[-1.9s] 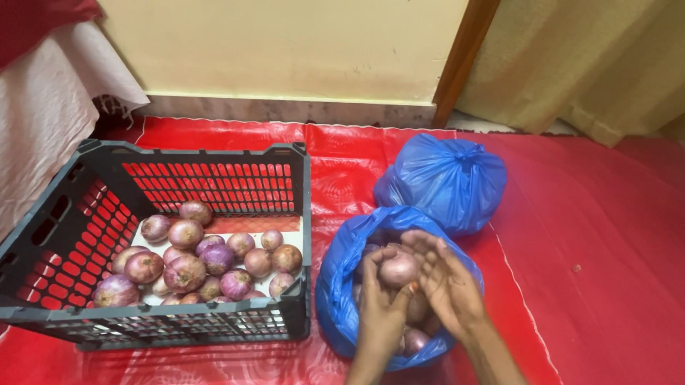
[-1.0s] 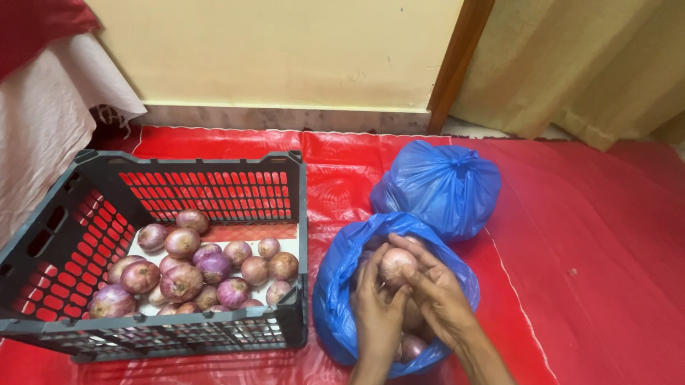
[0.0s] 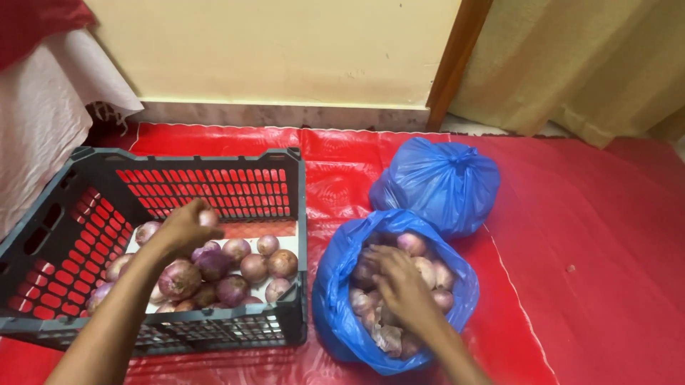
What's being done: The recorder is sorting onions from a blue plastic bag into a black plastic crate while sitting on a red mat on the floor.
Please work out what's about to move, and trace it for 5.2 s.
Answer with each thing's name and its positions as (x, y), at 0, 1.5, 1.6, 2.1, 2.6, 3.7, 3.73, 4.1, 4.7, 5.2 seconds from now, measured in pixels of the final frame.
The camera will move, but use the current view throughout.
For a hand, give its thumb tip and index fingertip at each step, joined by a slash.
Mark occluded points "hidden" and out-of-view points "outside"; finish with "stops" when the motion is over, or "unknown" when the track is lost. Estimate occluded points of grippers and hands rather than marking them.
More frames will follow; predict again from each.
small pinkish onion: (207, 218) (217, 232) stops
purple onion with tan skin: hidden (384, 255) (386, 256) (383, 255) (398, 258) (421, 273) (420, 273) (417, 273) (403, 271) (401, 268)
left hand: (224, 231)/(213, 210) (381, 294)/(362, 253) (391, 285)/(367, 256) (397, 271)/(374, 233) (400, 281)/(367, 224) (432, 300)/(397, 254) (433, 300)/(397, 253) (425, 293)/(392, 248) (413, 291)/(387, 244) (410, 278)/(380, 236)
right hand: (378, 278)/(371, 254) (380, 277)/(396, 226) (384, 282)/(398, 225) (401, 258)/(393, 238) (392, 277)/(390, 234) (435, 239)/(426, 251) (436, 239)/(426, 251) (442, 240)/(423, 247) (412, 246)/(395, 245) (439, 241)/(409, 240)

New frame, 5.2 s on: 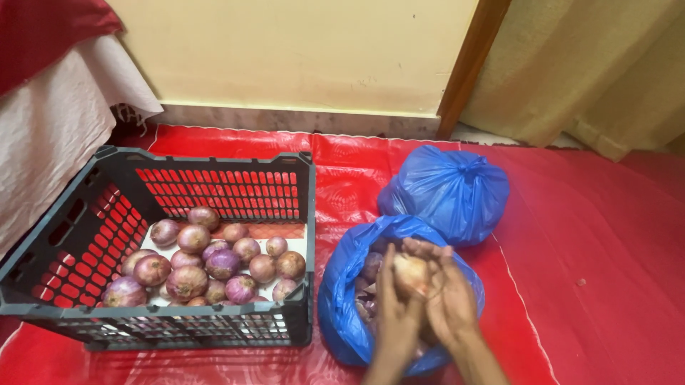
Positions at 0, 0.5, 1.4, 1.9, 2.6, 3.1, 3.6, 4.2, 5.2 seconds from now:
purple onion with tan skin: (413, 274) (392, 265) (398, 261) (399, 269) (389, 276) (399, 281) (395, 283) (375, 284) (378, 284)
left hand: (423, 284)/(394, 242) (368, 251)/(407, 259) (408, 285)/(394, 242) (412, 288)/(389, 247) (411, 286)/(384, 254) (414, 288)/(384, 254) (403, 294)/(385, 254) (388, 303)/(373, 261) (391, 305)/(374, 260)
right hand: (452, 249)/(422, 247) (458, 244)/(423, 245) (414, 275)/(410, 248) (422, 261)/(419, 250) (410, 269)/(417, 241) (417, 262)/(420, 249) (420, 265)/(416, 254) (432, 257)/(418, 245) (427, 251)/(423, 244)

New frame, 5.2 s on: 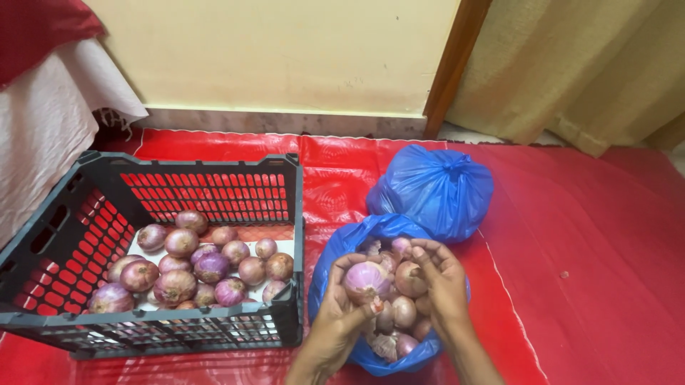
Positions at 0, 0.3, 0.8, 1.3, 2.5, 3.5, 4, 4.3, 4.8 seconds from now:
purple onion with tan skin: (366, 282) (353, 280) (171, 240) hidden (145, 303) stops
large pale onion: (384, 315) (384, 315) (384, 315) (384, 315) hidden (402, 283) (399, 274) stops
left hand: (380, 303)/(363, 259) (357, 307)/(354, 243) (182, 260)/(184, 227) (156, 290)/(156, 286) (374, 331)/(353, 280) (386, 305)/(366, 256) (390, 295)/(377, 279) (396, 293)/(376, 266) (396, 287)/(380, 271)
right hand: (416, 249)/(412, 243) (413, 252)/(407, 245) (409, 265)/(405, 255) (414, 266)/(410, 258) (390, 314)/(378, 290) (396, 287)/(389, 270) (411, 262)/(392, 252) (418, 258)/(402, 248) (405, 271)/(399, 251)

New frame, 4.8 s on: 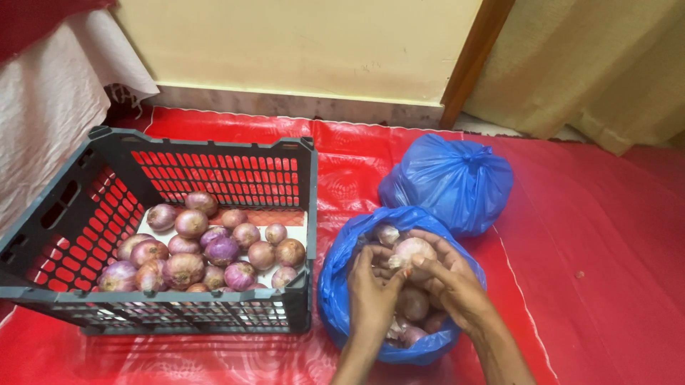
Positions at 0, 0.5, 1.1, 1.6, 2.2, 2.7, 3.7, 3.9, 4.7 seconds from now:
large pale onion: (414, 257) (425, 255) (414, 257) (416, 251) (400, 250) (399, 254) (397, 256) (397, 256) (389, 260)
left hand: (408, 271)/(392, 255) (407, 282)/(399, 273) (401, 273)/(396, 264) (397, 250)/(403, 246) (403, 277)/(386, 234) (403, 276)/(396, 234) (395, 279)/(388, 232) (407, 281)/(386, 230) (396, 273)/(393, 239)
right hand: (419, 256)/(412, 235) (428, 249)/(422, 232) (412, 261)/(410, 236) (416, 257)/(417, 229) (414, 258)/(410, 230) (416, 264)/(409, 234) (415, 256)/(403, 236) (408, 269)/(405, 235) (412, 263)/(414, 251)

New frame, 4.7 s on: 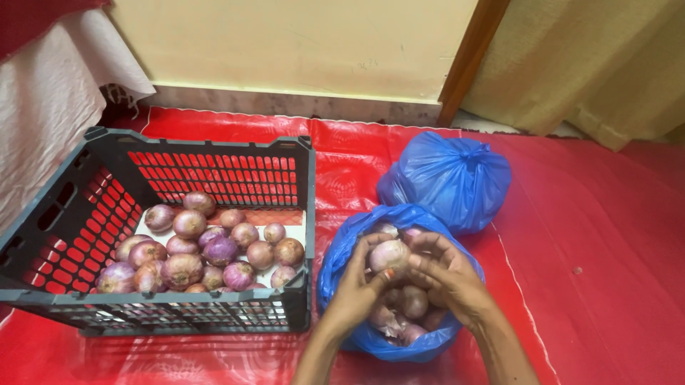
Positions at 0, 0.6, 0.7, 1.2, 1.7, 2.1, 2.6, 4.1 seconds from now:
large pale onion: (390, 259) (397, 261) (397, 261) (387, 262) (386, 266) (385, 265) (334, 217) (163, 248)
left hand: (397, 271)/(393, 238) (392, 266)/(394, 236) (389, 266)/(390, 237) (387, 269)/(379, 243) (388, 272)/(390, 242) (382, 264)/(383, 242) (325, 183)/(344, 192) (182, 223)/(177, 206)
right hand: (412, 262)/(414, 249) (421, 257)/(415, 250) (423, 256)/(419, 250) (420, 254)/(409, 246) (410, 263)/(408, 255) (422, 261)/(419, 254) (420, 250)/(412, 245) (407, 286)/(424, 247)

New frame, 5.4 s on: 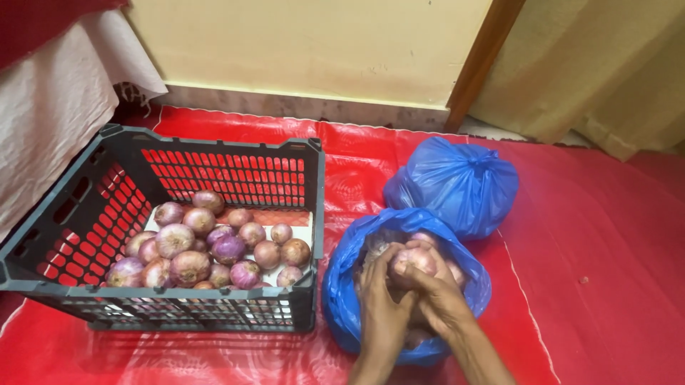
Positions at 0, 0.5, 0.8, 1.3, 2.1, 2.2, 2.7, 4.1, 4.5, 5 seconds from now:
pink onion with brown skin: (413, 265) (420, 279) (378, 243) (182, 203) (119, 259) stops
pink-purple onion: (422, 242) (422, 242) (422, 242) (422, 242) (412, 248) (416, 247) (423, 247) (385, 255) (286, 213) (278, 219)
left hand: (413, 294)/(395, 248) (436, 297)/(411, 264) (391, 253)/(374, 232) (198, 216)/(180, 193) (166, 220)/(157, 200) (235, 217)/(236, 194) (366, 325)/(335, 261) (398, 258)/(386, 237) (282, 201)/(287, 197) (257, 199)/(283, 201)
right hand: (404, 266)/(408, 243) (443, 242)/(430, 255) (446, 247)/(435, 234) (422, 258)/(420, 234) (418, 258)/(417, 227) (417, 260)/(415, 229) (434, 241)/(419, 230) (456, 238)/(446, 240) (417, 304)/(403, 289) (406, 318)/(400, 269)

